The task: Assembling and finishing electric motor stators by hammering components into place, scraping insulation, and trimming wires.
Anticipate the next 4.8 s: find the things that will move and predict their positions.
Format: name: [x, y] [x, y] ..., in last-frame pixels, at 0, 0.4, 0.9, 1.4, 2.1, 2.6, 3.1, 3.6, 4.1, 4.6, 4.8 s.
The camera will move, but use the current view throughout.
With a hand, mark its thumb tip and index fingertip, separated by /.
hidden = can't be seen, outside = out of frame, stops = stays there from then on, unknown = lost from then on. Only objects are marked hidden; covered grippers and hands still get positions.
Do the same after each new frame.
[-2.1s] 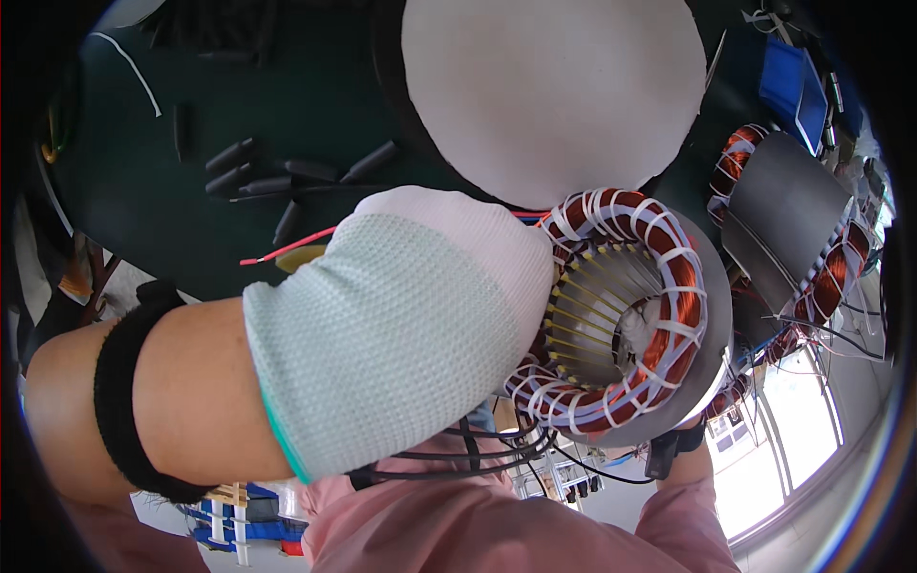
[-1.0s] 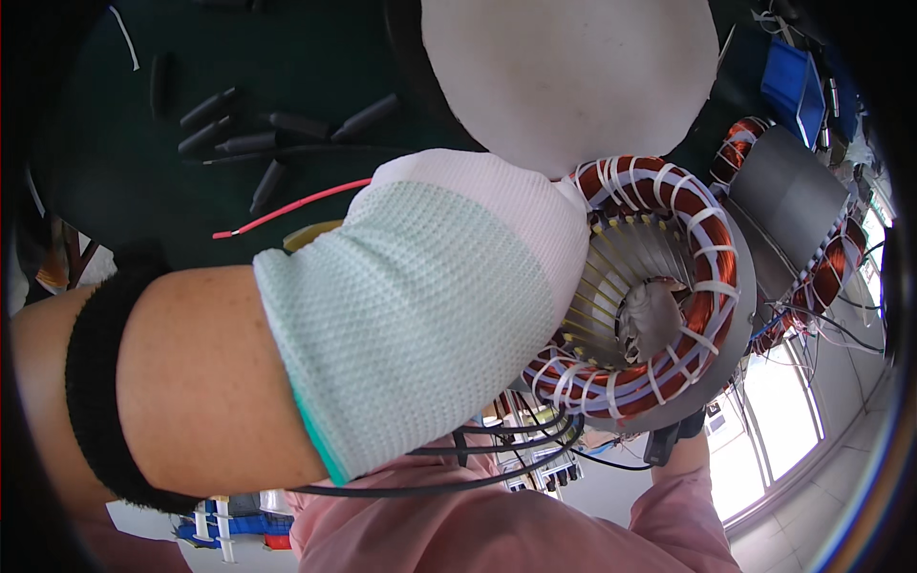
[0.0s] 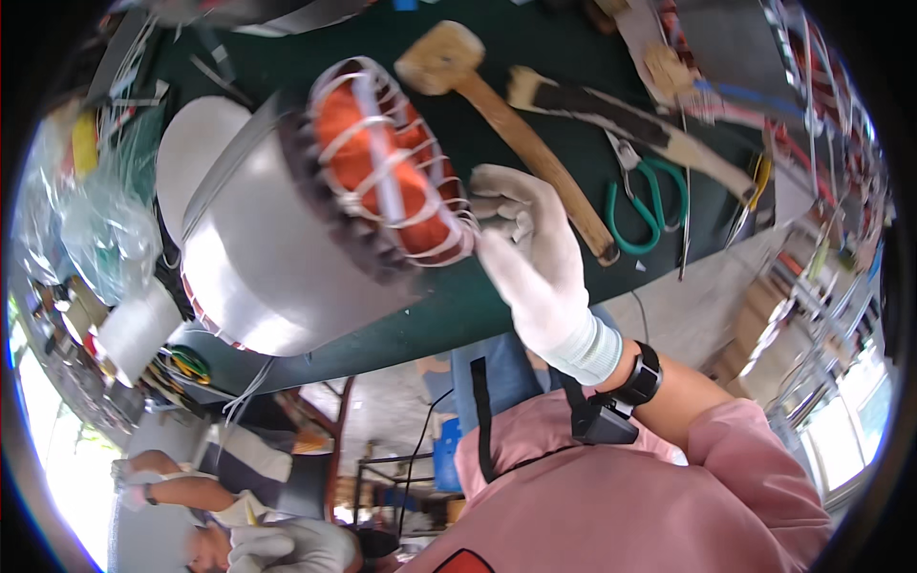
copper-wound stator with white lacing: [318, 215] [320, 223] [420, 264] [420, 248] [493, 185] [475, 170] [452, 165] [362, 235] [426, 298] [409, 300] [525, 315]
flat yellow scraper stick: [297, 274] [270, 329] [246, 387] [200, 330] [311, 335] [322, 324] [182, 179] [194, 187] stops
left hand: [237, 541]/[237, 519] [233, 342]/[248, 311] [232, 352]/[260, 325] [158, 323]/[180, 295] [338, 272]/[320, 261] [335, 269]/[324, 252] [138, 295]/[107, 266] [286, 328]/[285, 290] [341, 311]/[344, 248] [307, 257]/[348, 249] [430, 317]/[460, 295]
right hand: [482, 236]/[483, 174] [432, 283]/[439, 244] [507, 295]/[482, 266] [515, 134]/[505, 133] [632, 99]/[610, 117] [592, 79]/[573, 99] [530, 92]/[503, 107] [452, 184]/[434, 181] [510, 312]/[493, 276] [508, 269]/[482, 261] [646, 266]/[583, 260]

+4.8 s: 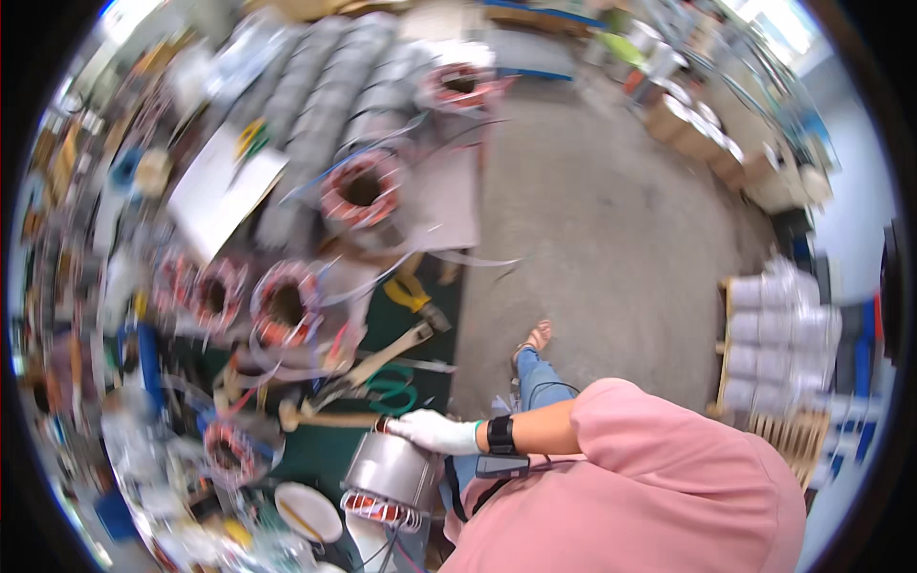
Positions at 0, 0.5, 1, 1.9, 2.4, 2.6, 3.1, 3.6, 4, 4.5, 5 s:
copper-wound stator with white lacing: [390, 476] [693, 302] [773, 365] [728, 557] outside outside [736, 560] stops
left hand: [364, 501]/[372, 488] [649, 246]/[650, 242] [758, 335]/[758, 339] [720, 548]/[713, 552] outside [706, 571]/[705, 568] [728, 555]/[729, 550] [738, 557]/[734, 555] [737, 555]/[740, 549] [744, 549]/[743, 543] [734, 568]/[735, 568]
right hand: [388, 425]/[396, 436] [685, 275]/[661, 290] [763, 392]/[746, 385] [697, 572]/[698, 566] outside outside [733, 553]/[727, 551] [720, 567]/[717, 564] [721, 562]/[718, 561] [723, 559]/[719, 558] outside

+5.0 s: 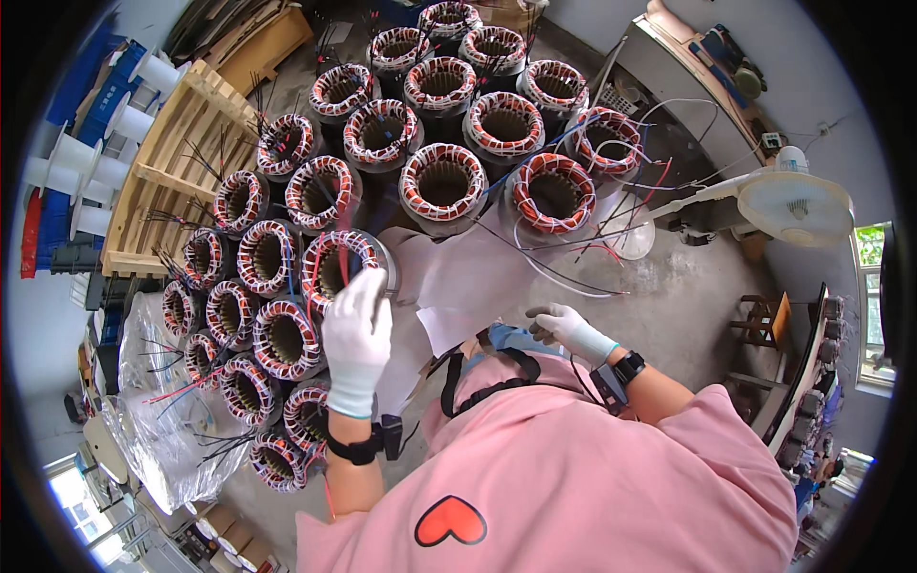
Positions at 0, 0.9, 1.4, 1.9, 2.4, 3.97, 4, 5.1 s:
copper-wound stator with loose lead wires: [549, 201] [549, 201] [549, 201] [549, 201] [526, 217] [457, 488] [447, 502] outside
left hand: [385, 304]/[380, 278] [424, 378]/[429, 366] [430, 380]/[433, 368] [492, 250]/[495, 232] [513, 209]/[482, 214] [435, 531]/[429, 527] [433, 543]/[428, 539] outside
right hand: [537, 319]/[525, 315] [517, 330]/[506, 326] [574, 291]/[564, 291] [587, 245]/[574, 249] [595, 269]/[581, 273] [428, 471]/[426, 472] [420, 489]/[420, 489] outside

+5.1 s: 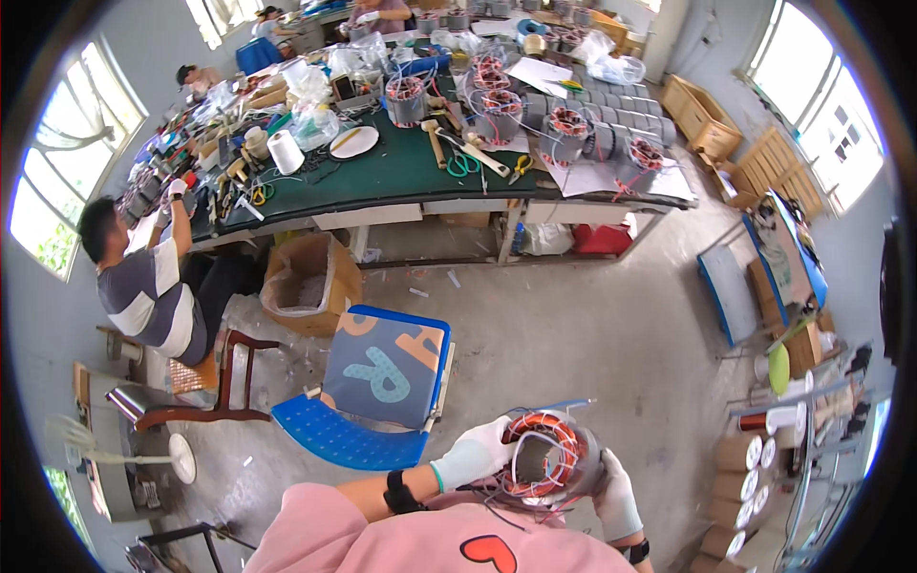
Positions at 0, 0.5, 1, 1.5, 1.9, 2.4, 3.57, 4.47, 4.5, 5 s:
copper-wound stator with loose lead wires: [550, 458] [526, 292] [443, 192] [413, 170] [423, 174] [418, 170] [424, 183] [408, 155] [409, 156] [418, 179]
flat yellow scraper stick: [347, 139] [347, 139] [347, 139] [347, 139] [356, 147] [368, 156] [342, 152] stops
round white-topped turntable: [354, 142] [354, 142] [354, 142] [354, 142] [361, 151] [379, 168] [388, 165] [374, 151] [374, 151] [380, 162]
left hand: [523, 442]/[512, 427] [494, 292]/[482, 298] [417, 186]/[409, 197] [392, 162]/[385, 173] [365, 137]/[368, 128] [371, 159]/[371, 143] [395, 153]/[394, 132] [392, 162]/[384, 160] [391, 164]/[383, 162] [365, 182]/[357, 190]
right hand: [607, 448]/[589, 444] [561, 267]/[551, 277] [469, 177]/[462, 190] [442, 169]/[438, 179] [444, 161]/[439, 170] [439, 160]/[438, 166] [442, 173]/[449, 177] [441, 160]/[439, 168] [440, 162]/[439, 169] [448, 166]/[442, 175]

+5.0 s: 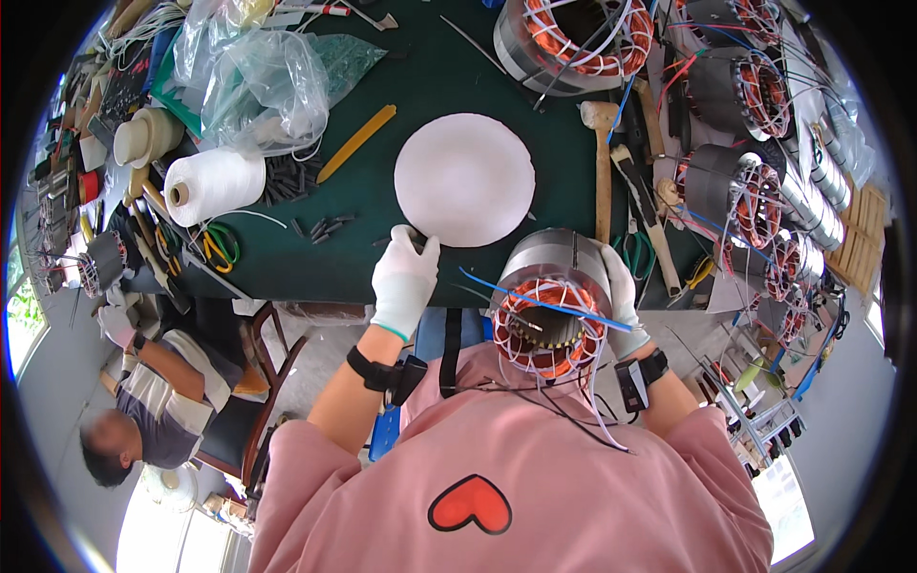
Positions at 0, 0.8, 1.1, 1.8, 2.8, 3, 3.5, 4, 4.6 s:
copper-wound stator with loose lead wires: [552, 305] [553, 307] [550, 310] [435, 239] [468, 216] stops
left hand: [434, 241]/[416, 242] [515, 318]/[490, 298] [516, 312]/[500, 293] [403, 260]/[389, 267] [351, 316]/[355, 302] [428, 367]/[423, 357] [443, 382]/[442, 386] [433, 308]/[430, 294] [403, 287]/[400, 272]
right hand: [604, 253]/[585, 246] [604, 257]/[587, 249] [609, 255]/[589, 249] [481, 155]/[482, 150] [616, 234]/[608, 221] [574, 361]/[574, 356] [592, 393]/[585, 392] [591, 320]/[589, 314] [576, 309]/[572, 303]

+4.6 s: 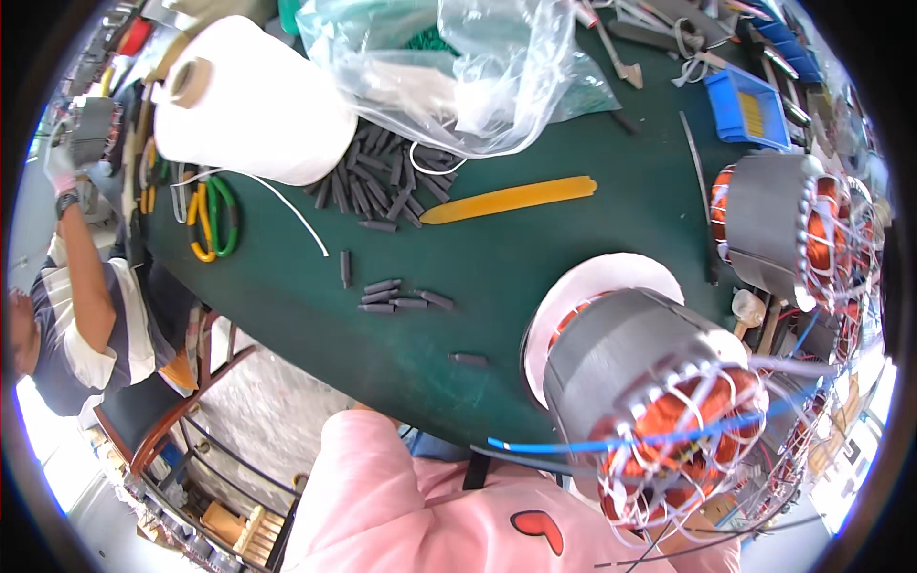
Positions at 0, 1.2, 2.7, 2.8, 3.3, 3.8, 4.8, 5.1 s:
green-handled scissors: [692, 438] [692, 438] [692, 438] [692, 438] [687, 419] [683, 555] [678, 522] [709, 553]
left hand: [408, 369]/[410, 349] [403, 447]/[412, 429] outside/[524, 561] [575, 557]/[646, 477] [690, 382]/[722, 333] [674, 445]/[685, 417] [646, 483]/[660, 458] [643, 472]/[661, 433]
right hand: [603, 473]/[601, 466] [601, 468]/[600, 467] [602, 464]/[603, 464] [611, 475]/[613, 473] [684, 424]/[711, 407] [636, 548]/[722, 518] [633, 515]/[719, 480] [671, 551]/[752, 503]

